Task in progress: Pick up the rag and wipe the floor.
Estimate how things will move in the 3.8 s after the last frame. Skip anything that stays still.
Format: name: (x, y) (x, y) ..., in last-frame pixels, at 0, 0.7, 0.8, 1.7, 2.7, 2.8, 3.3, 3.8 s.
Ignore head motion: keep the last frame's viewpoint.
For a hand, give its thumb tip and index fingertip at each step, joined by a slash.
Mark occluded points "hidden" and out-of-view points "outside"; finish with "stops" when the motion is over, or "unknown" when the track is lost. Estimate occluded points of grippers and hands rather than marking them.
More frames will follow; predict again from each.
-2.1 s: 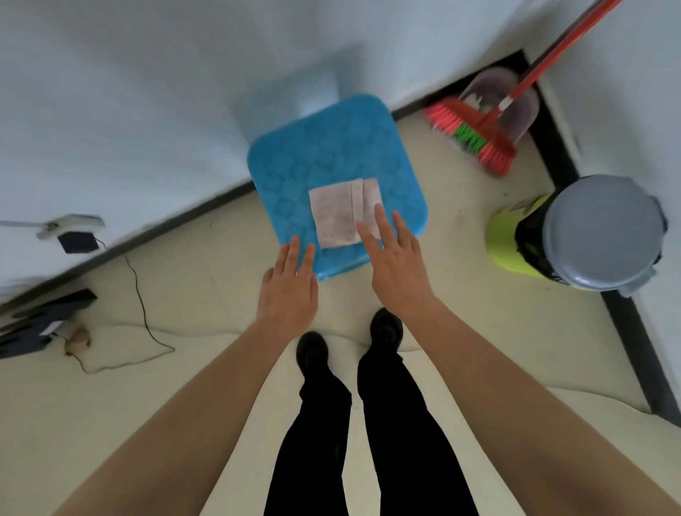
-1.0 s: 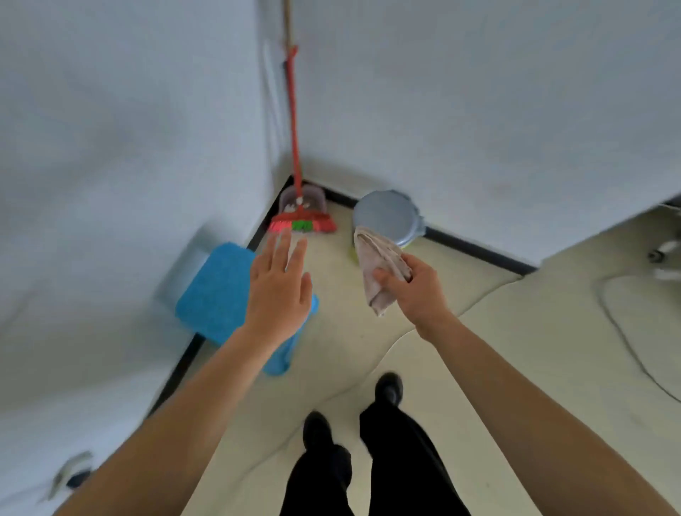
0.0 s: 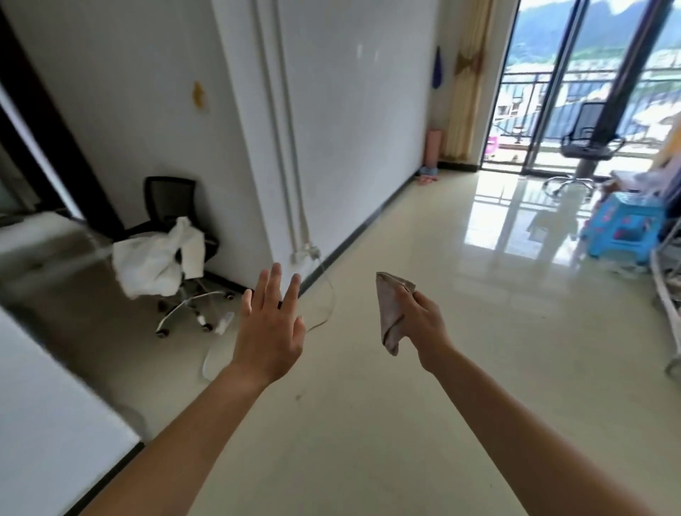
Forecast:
pale folded rag: (394, 309) (550, 196) (567, 194) (560, 142) (514, 137) (507, 138) (481, 152) (461, 182)
left hand: (299, 322)/(293, 283) (493, 202)/(489, 185) (510, 202)/(505, 190) (526, 148)/(518, 141) (497, 141)/(483, 142) (494, 141)/(481, 144) (493, 153)/(482, 158) (461, 191)/(450, 196)
right hand: (399, 288)/(390, 302) (560, 193)/(550, 199) (575, 191)/(566, 197) (563, 143)/(558, 146) (510, 138)/(509, 144) (504, 139)/(504, 145) (476, 151)/(479, 155) (457, 182)/(457, 186)

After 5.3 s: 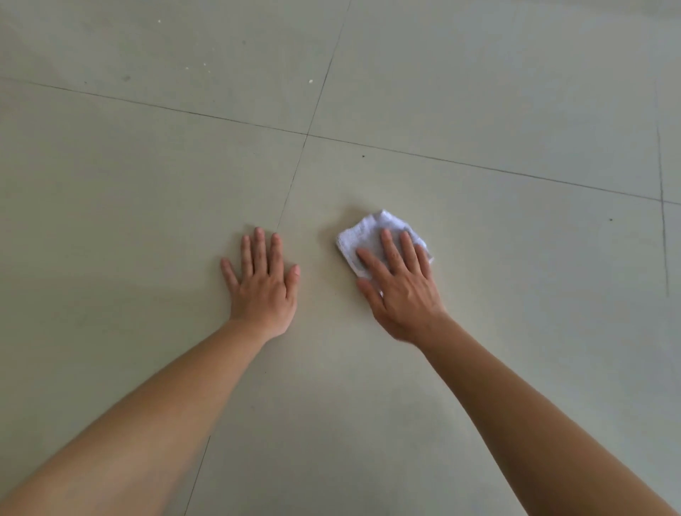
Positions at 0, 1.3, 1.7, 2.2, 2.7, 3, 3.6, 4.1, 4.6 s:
pale folded rag: (383, 247) (493, 196) (438, 250) (379, 227) (317, 255) (318, 302) (312, 324) (312, 434) (337, 512)
left hand: (292, 267)/(273, 237) (294, 267)/(272, 235) (295, 266)/(274, 235) (257, 267)/(245, 238) (259, 268)/(248, 238) (248, 268)/(248, 237) (166, 383)/(195, 344) (169, 383)/(197, 345) (274, 346)/(298, 307)
right hand: (364, 279)/(364, 256) (469, 210)/(476, 184) (409, 277)/(412, 251) (361, 251)/(355, 225) (307, 279)/(289, 255) (308, 337)/(289, 309) (300, 355)/(284, 319) (317, 464)/(290, 442) outside

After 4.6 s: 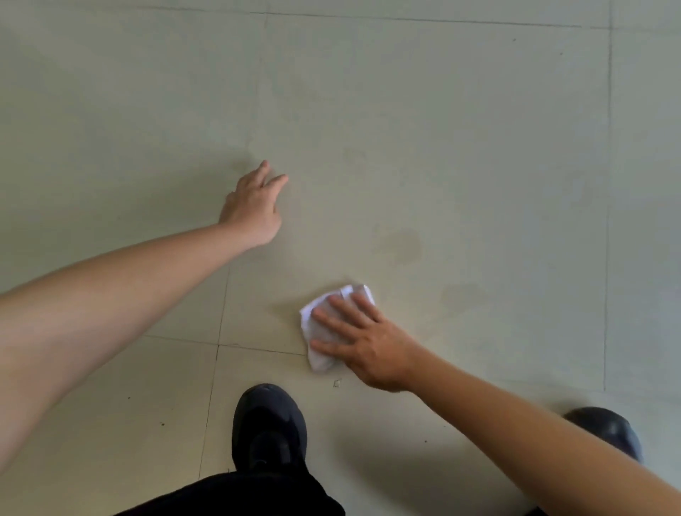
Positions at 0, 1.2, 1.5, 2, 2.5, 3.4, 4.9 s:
pale folded rag: (337, 325) (427, 239) (426, 327) (499, 150) (519, 99) (515, 330) (641, 192)
left hand: (265, 205)/(281, 174) (291, 200)/(307, 181) (382, 179)/(387, 154) (411, 197)/(426, 169) (398, 196)/(422, 168) (526, 185)/(524, 159) (523, 204)/(511, 132)
right hand: (342, 355)/(313, 340) (407, 265)/(399, 243) (432, 351)/(414, 334) (473, 169)/(467, 145) (487, 117)/(492, 98) (485, 335)/(493, 309) (603, 186)/(623, 167)

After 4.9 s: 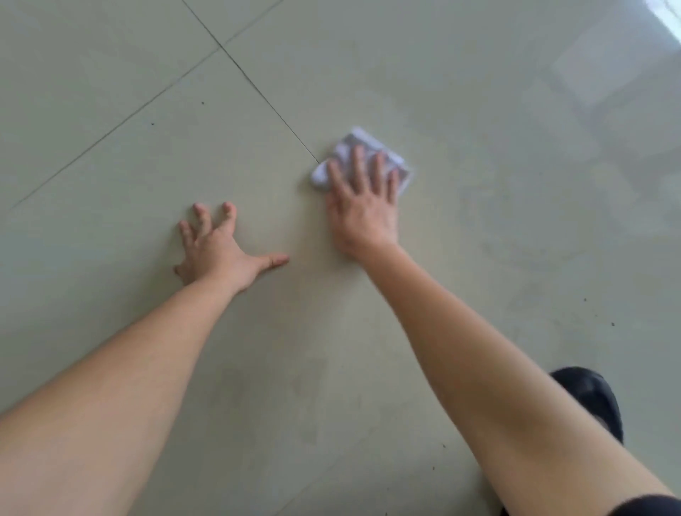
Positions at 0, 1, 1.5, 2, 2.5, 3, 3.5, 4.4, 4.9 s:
pale folded rag: (363, 170) outside (392, 171) (441, 186) (487, 212) (608, 142) (672, 110) (537, 69) outside
left hand: (289, 259)/(228, 203) (289, 248)/(221, 199) (293, 256)/(224, 202) (316, 192)/(314, 155) (386, 215)/(375, 188) (403, 198)/(377, 194) (418, 189)/(379, 187) (410, 117)/(397, 88) (466, 139)/(402, 83)
right hand: (332, 190)/(335, 158) outside (394, 203)/(367, 188) (463, 209)/(432, 206) (496, 246)/(465, 221) (580, 166)/(580, 132) (645, 131)/(646, 101) (518, 103)/(510, 67) (583, 7)/outside

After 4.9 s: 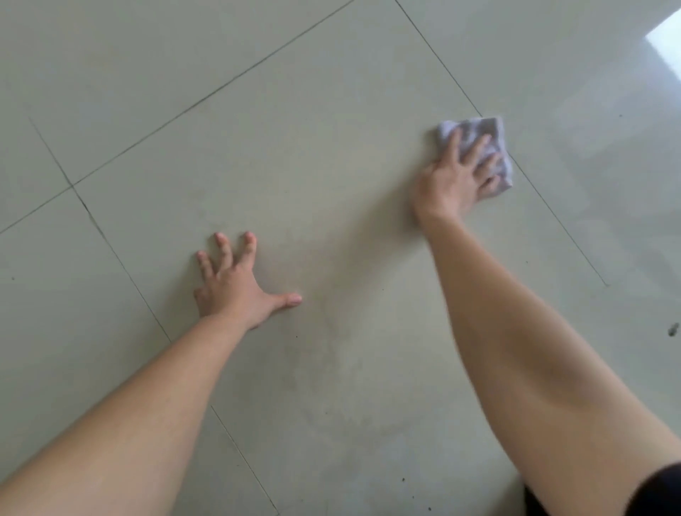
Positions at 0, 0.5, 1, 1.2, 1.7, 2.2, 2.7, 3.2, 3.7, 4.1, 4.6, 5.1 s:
pale folded rag: (476, 153) (297, 81) (349, 150) (441, 143) (542, 67) (660, 134) outside outside (633, 20) outside outside (641, 57)
left hand: (302, 298)/(247, 231) (303, 293)/(247, 228) (299, 286)/(244, 235) (312, 218)/(272, 224) (482, 192)/(443, 144) (485, 194)/(443, 143) (558, 168)/(530, 114) (595, 155)/(554, 79) (603, 153)/(558, 77) (603, 151)/(562, 71) (606, 146)/(564, 71) (606, 146)/(564, 67)
right hand: (441, 168)/(458, 133) (298, 106)/(276, 86) (345, 178)/(324, 160) (432, 171)/(413, 150) (518, 96)/(511, 67) (636, 158)/(626, 135) outside outside (609, 51)/(598, 27) outside outside (617, 82)/(611, 54)

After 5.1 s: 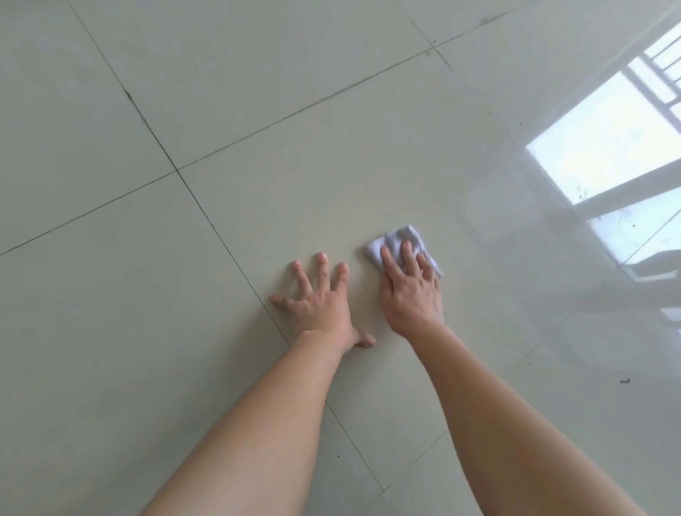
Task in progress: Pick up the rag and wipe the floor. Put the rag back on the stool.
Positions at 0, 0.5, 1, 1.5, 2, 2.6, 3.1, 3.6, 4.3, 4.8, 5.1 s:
pale folded rag: (404, 255) (435, 248) (437, 100) (335, 137) (306, 146) (348, 178) (318, 281) hidden hidden hidden hidden
left hand: (376, 339)/(341, 260) (354, 292)/(342, 259) (317, 225)/(308, 200) (318, 228)/(311, 199) (195, 296)/(186, 265) (197, 298)/(188, 262) (152, 407)/(168, 380) unknown
right hand: (387, 275)/(385, 247) (420, 267)/(415, 240) (419, 116)/(418, 97) (331, 163)/(312, 145) (297, 172)/(284, 150) (337, 202)/(329, 179) (340, 297)/(323, 286) unknown

